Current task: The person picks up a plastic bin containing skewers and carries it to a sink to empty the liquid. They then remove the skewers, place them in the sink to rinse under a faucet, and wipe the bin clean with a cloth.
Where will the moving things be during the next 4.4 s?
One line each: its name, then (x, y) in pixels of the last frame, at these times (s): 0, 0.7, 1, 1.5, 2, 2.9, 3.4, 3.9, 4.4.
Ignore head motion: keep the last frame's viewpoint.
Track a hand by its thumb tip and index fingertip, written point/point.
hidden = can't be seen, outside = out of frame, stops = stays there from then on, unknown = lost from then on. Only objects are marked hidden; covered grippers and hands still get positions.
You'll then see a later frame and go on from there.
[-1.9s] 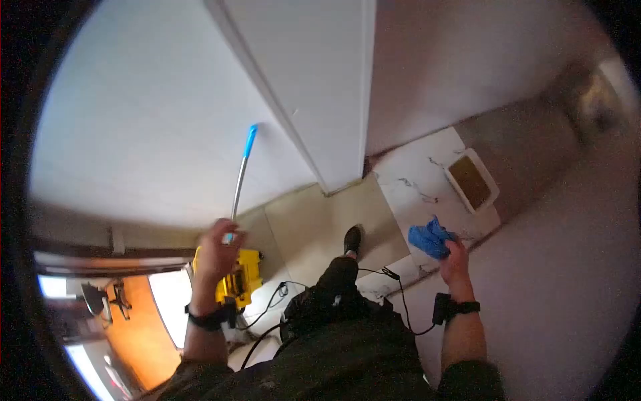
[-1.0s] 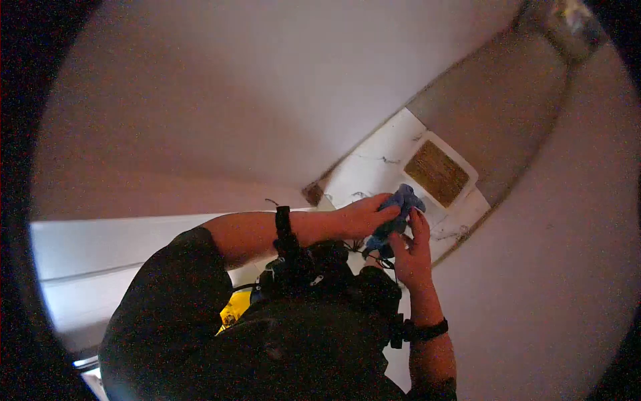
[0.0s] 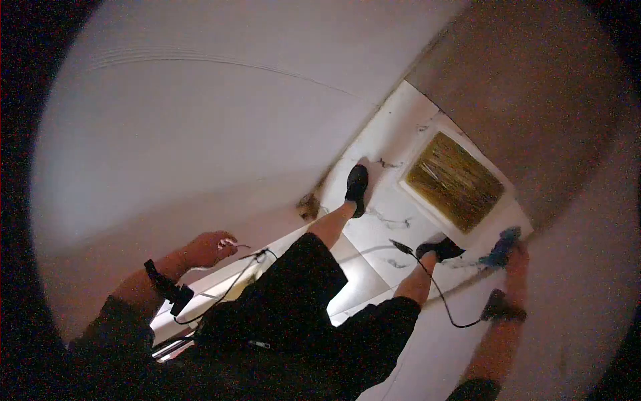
blue cloth: (502, 249) (437, 124) (421, 131) (380, 107) (415, 123) (415, 122) (388, 179) (393, 183) (402, 189)
left hand: (235, 251)/(233, 244) (229, 231)/(229, 233) (232, 232)/(232, 232) (230, 233)/(230, 235) (230, 234)/(230, 237) (227, 238)/(229, 240) (230, 233)/(231, 235) (234, 228)/(235, 227) (234, 229)/(236, 229)
right hand: (514, 242)/(508, 236) (444, 122)/(446, 113) (420, 139)/(420, 134) (386, 116)/(386, 110) (423, 122)/(425, 115) (416, 127)/(420, 122) (388, 185)/(392, 172) (387, 190)/(396, 177) (402, 196)/(411, 189)

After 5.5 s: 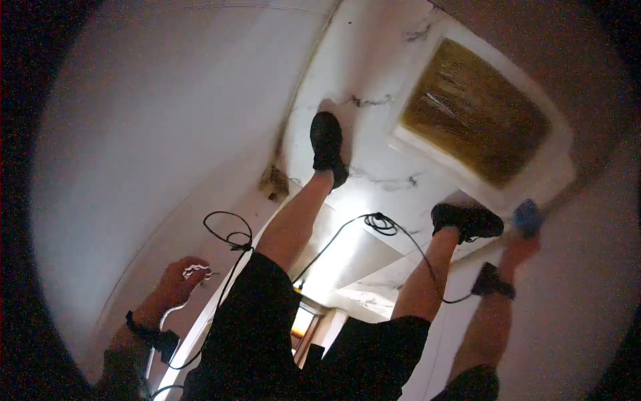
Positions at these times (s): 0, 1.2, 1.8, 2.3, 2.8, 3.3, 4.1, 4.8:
blue cloth: (527, 218) (514, 209) (587, 152) (542, 191) (575, 183) (560, 184) (564, 178) (564, 173)
left hand: (203, 273)/(205, 269) (201, 268)/(203, 265) (216, 257)/(216, 250) (344, 129)/(336, 129) (429, 52)/(426, 73) (422, 62)/(410, 71) (426, 73)/(410, 69) (406, 105)/(404, 99)
right hand: (524, 224)/(530, 220) (507, 209)/(517, 204) (586, 165)/(588, 164) (531, 198)/(536, 194) (556, 192)/(565, 187) (546, 194)/(559, 184) (553, 189)/(566, 172) (557, 176)/(566, 163)

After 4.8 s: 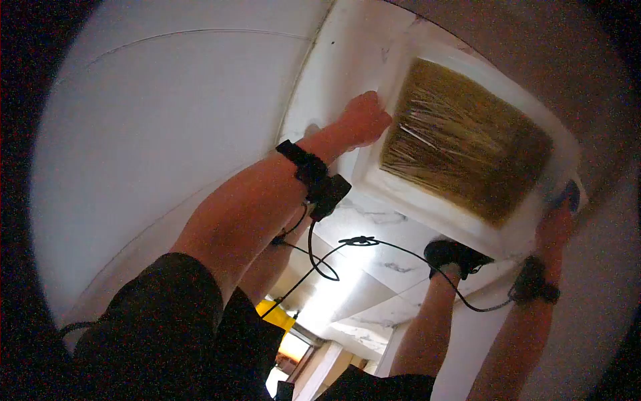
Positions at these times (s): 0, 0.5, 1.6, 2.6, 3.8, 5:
white plastic bin of skewers: (467, 140) (454, 174) (460, 137) (449, 139) (462, 143) (467, 139)
blue cloth: (567, 196) (571, 230) (568, 217) (546, 206) (547, 221) (545, 209)
left hand: (376, 131)/(374, 125) (343, 162)/(334, 155) (365, 110)/(355, 100) (360, 113)/(347, 106) (378, 119)/(364, 111) (379, 118)/(371, 104)
right hand: (558, 201)/(569, 183) (579, 229)/(570, 219) (575, 235)/(584, 229) (543, 211)/(547, 204) (549, 230)/(553, 212) (547, 215)/(555, 200)

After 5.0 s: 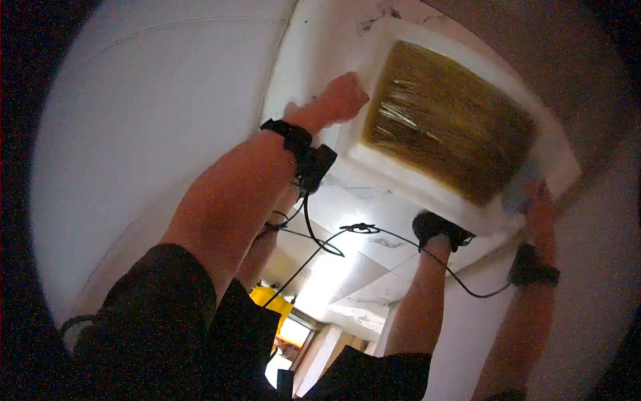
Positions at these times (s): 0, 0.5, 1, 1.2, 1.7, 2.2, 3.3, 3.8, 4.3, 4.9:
white plastic bin of skewers: (450, 122) (451, 124) (433, 158) (422, 185) (424, 149) (403, 82) (298, 39) (269, 62) (272, 84) (296, 99)
blue cloth: (526, 188) (524, 191) (502, 223) (485, 249) (477, 234) (435, 134) (331, 48) hidden hidden (314, 67)
left hand: (363, 106)/(355, 94) (361, 107)/(357, 95) (341, 139)/(337, 133) (334, 161)/(327, 152) (328, 97)/(327, 85) (356, 30)/(360, 25) (271, 27)/(275, 24) (257, 64)/(256, 63) (258, 94)/(258, 93) (284, 117)/(284, 120)
right hand: (528, 194)/(536, 180) (536, 191)/(544, 183) (524, 219)/(520, 208) (499, 248)/(498, 237) (500, 238)/(491, 222) (432, 132)/(440, 132) (325, 49)/(327, 51) (277, 49)/(280, 49) (269, 66)/(269, 65) (312, 64)/(312, 61)

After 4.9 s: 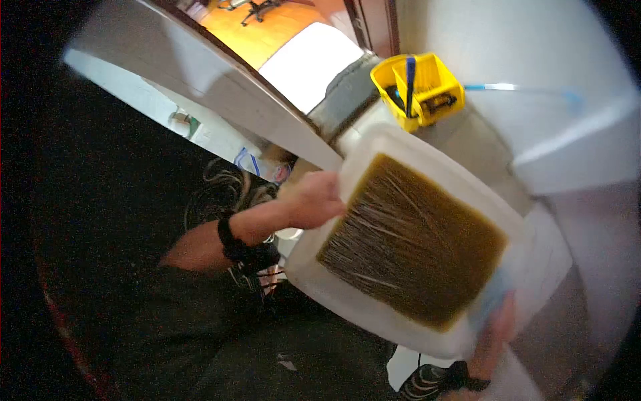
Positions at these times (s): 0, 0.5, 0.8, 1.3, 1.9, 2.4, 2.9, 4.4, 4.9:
white plastic bin of skewers: (411, 244) (368, 300) (332, 317) (286, 302) (272, 307) (256, 290) (241, 259) (267, 366) outside
blue cloth: (491, 296) (448, 347) (415, 356) (355, 349) (330, 357) (315, 312) (281, 214) hidden hidden
left hand: (338, 206)/(328, 198) (293, 260)/(288, 249) (264, 285)/(264, 274) (231, 272)/(234, 263) (236, 275)/(235, 267) (223, 283)/(223, 279) (219, 284)/(219, 287) (298, 382)/(309, 382) outside
right hand: (502, 301)/(506, 292) (466, 349)/(462, 341) (431, 358)/(428, 347) (368, 347)/(366, 337) (341, 360)/(344, 349) (317, 302)/(320, 298) (271, 202)/(277, 202) (225, 363)/(233, 360) outside

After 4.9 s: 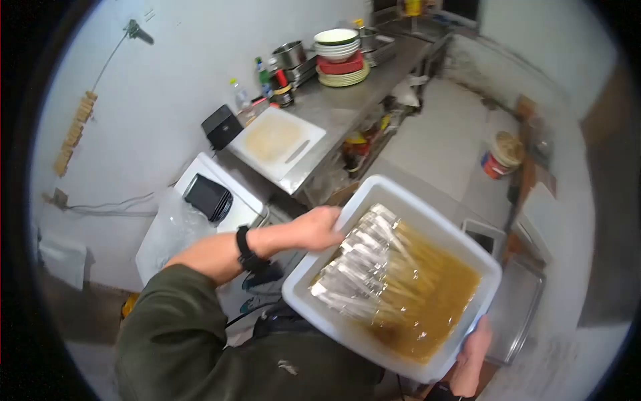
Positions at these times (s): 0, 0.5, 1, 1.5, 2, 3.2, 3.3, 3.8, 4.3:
white plastic bin of skewers: (393, 283) (454, 131) (470, 66) (460, 40) (442, 24) (420, 43) stops
blue cloth: hidden hidden (509, 74) (487, 44) (459, 20) hidden hidden (427, 36) (430, 36)
left hand: (343, 236)/(339, 226) (421, 91)/(413, 91) (446, 46)/(440, 47) (444, 26)/(440, 28) (432, 18)/(429, 19) (414, 39)/(412, 41) (414, 40)/(412, 43) (413, 45)/(410, 48) (416, 39)/(413, 41)
right hand: (487, 316)/(474, 310) (522, 139)/(515, 146) (508, 65)/(505, 70) (488, 38)/(486, 42) (456, 15)/(454, 18) (424, 33)/(425, 37) (424, 34)/(425, 39) (422, 34)/(422, 37) (430, 32)/(430, 35)

